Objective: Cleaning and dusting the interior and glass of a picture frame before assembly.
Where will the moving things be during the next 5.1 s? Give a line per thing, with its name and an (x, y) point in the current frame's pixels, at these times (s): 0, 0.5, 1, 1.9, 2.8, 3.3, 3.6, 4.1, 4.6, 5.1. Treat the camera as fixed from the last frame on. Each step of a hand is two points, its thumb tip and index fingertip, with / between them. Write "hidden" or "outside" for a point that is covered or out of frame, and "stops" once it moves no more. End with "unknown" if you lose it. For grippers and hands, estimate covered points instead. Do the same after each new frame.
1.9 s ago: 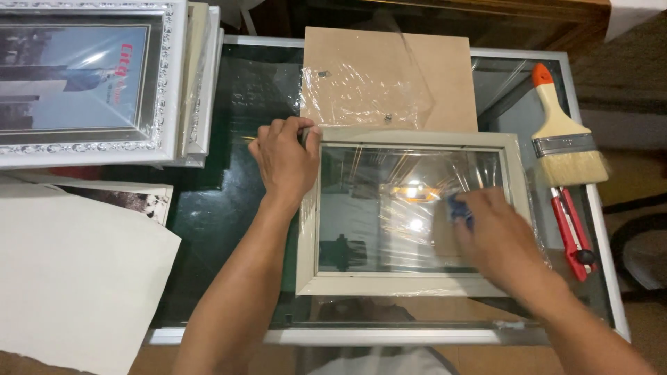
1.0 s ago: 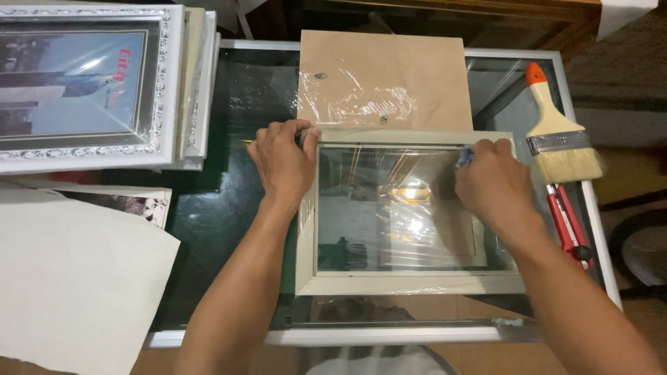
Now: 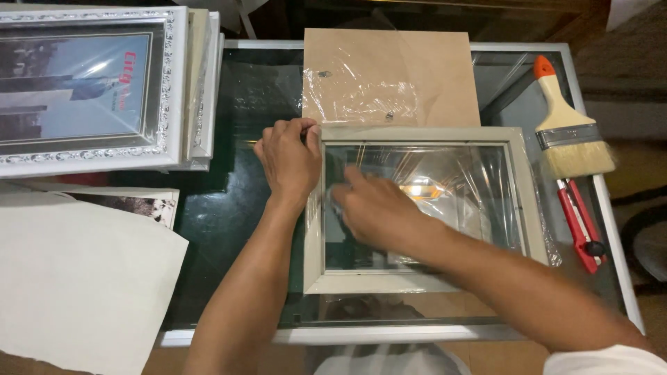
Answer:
small blue cleaning cloth: (333, 201) (438, 157) (491, 194) (465, 220) (478, 195) (442, 192) (405, 188) (476, 183) (483, 188) (490, 194)
right hand: (351, 209)/(345, 201) (449, 166)/(442, 154) (496, 199)/(493, 187) (471, 235)/(467, 212) (475, 209)/(486, 184) (445, 205)/(442, 185) (413, 202)/(416, 182) (481, 194)/(480, 179) (341, 169)/(333, 155) (493, 206)/(489, 188)

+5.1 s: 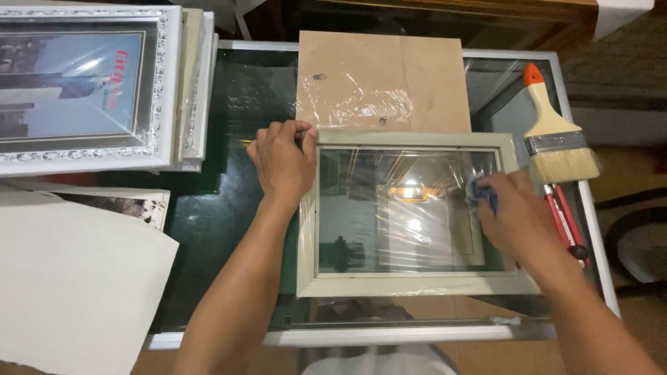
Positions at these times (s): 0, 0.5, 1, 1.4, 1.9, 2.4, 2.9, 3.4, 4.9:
small blue cleaning cloth: (482, 195) (367, 235) (416, 231) (452, 228) (345, 215) (407, 171) (451, 204) (444, 227) (448, 181)
right hand: (484, 207)/(480, 189) (379, 257)/(367, 239) (362, 180)/(356, 165) (459, 244)/(449, 223) (360, 240)/(346, 226) (417, 188)/(419, 163) (455, 218)/(451, 197) (449, 244)/(443, 222) (452, 194)/(453, 172)

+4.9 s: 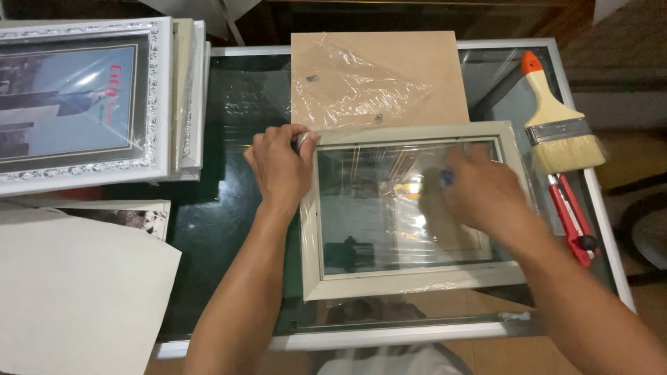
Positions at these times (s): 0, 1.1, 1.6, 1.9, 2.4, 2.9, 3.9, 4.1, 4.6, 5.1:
small blue cleaning cloth: (447, 177) hidden (329, 257) (438, 196) (384, 222) (487, 172) (418, 177) (328, 187) (474, 161) (391, 220)
right hand: (452, 191)/(452, 168) (325, 174)/(317, 157) (345, 268)/(327, 251) (445, 207)/(436, 191) (481, 178)/(480, 162) (489, 185)/(495, 163) (422, 191)/(421, 169) (341, 200)/(332, 178) (480, 173)/(477, 156) (402, 231)/(389, 215)

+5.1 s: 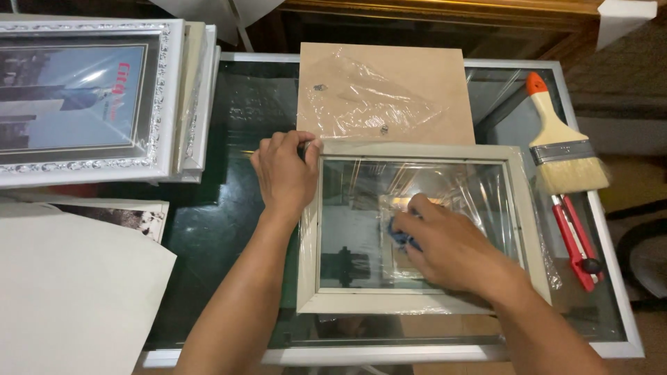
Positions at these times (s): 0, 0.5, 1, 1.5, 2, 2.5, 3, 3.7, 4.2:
small blue cleaning cloth: (401, 233) (472, 190) (363, 260) (446, 237) (475, 199) (432, 215) (421, 280) (398, 249) (394, 235)
right hand: (412, 245)/(399, 229) (478, 198)/(470, 182) (386, 279)/(367, 257) (464, 245)/(437, 227) (483, 210)/(479, 195) (435, 225)/(430, 209) (435, 284)/(417, 271) (410, 259)/(394, 240) (404, 248)/(391, 226)

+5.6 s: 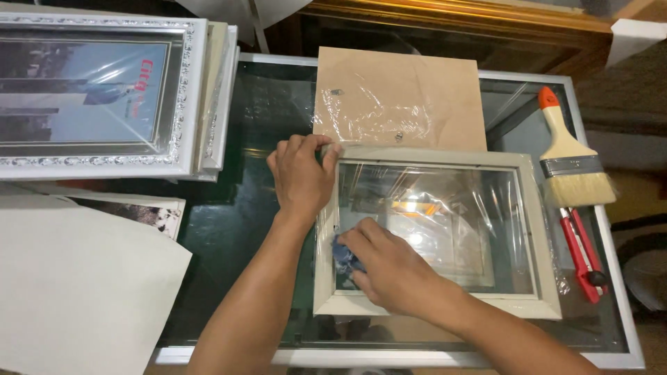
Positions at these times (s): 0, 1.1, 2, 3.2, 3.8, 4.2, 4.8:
small blue cleaning cloth: (346, 257) (344, 185) (392, 255) (501, 238) (451, 244) (440, 259) (457, 223)
right hand: (360, 272)/(342, 240) (356, 193)/(350, 170) (410, 275)/(389, 250) (511, 243)/(499, 229) (458, 252)/(445, 237) (456, 261)/(431, 242) (465, 240)/(462, 215)

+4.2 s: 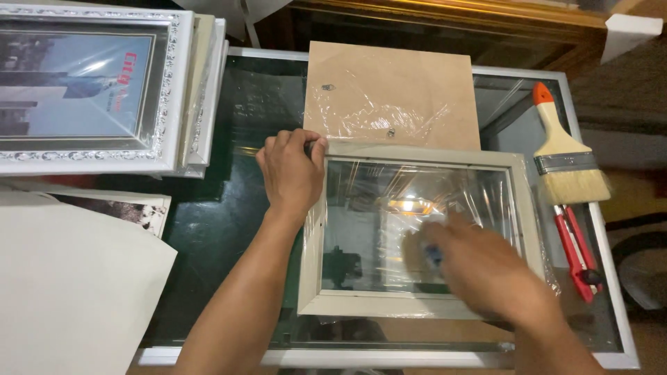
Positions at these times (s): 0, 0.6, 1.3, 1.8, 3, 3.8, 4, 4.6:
small blue cleaning cloth: (432, 254) (450, 218) (402, 222) (479, 185) (483, 193) (422, 223) (384, 255) (386, 244)
right hand: (448, 256)/(424, 237) (458, 235)/(455, 209) (413, 243)/(404, 213) (481, 201)/(488, 177) (487, 205)/(491, 180) (431, 239)/(424, 215) (401, 266)/(388, 243) (395, 258)/(381, 232)

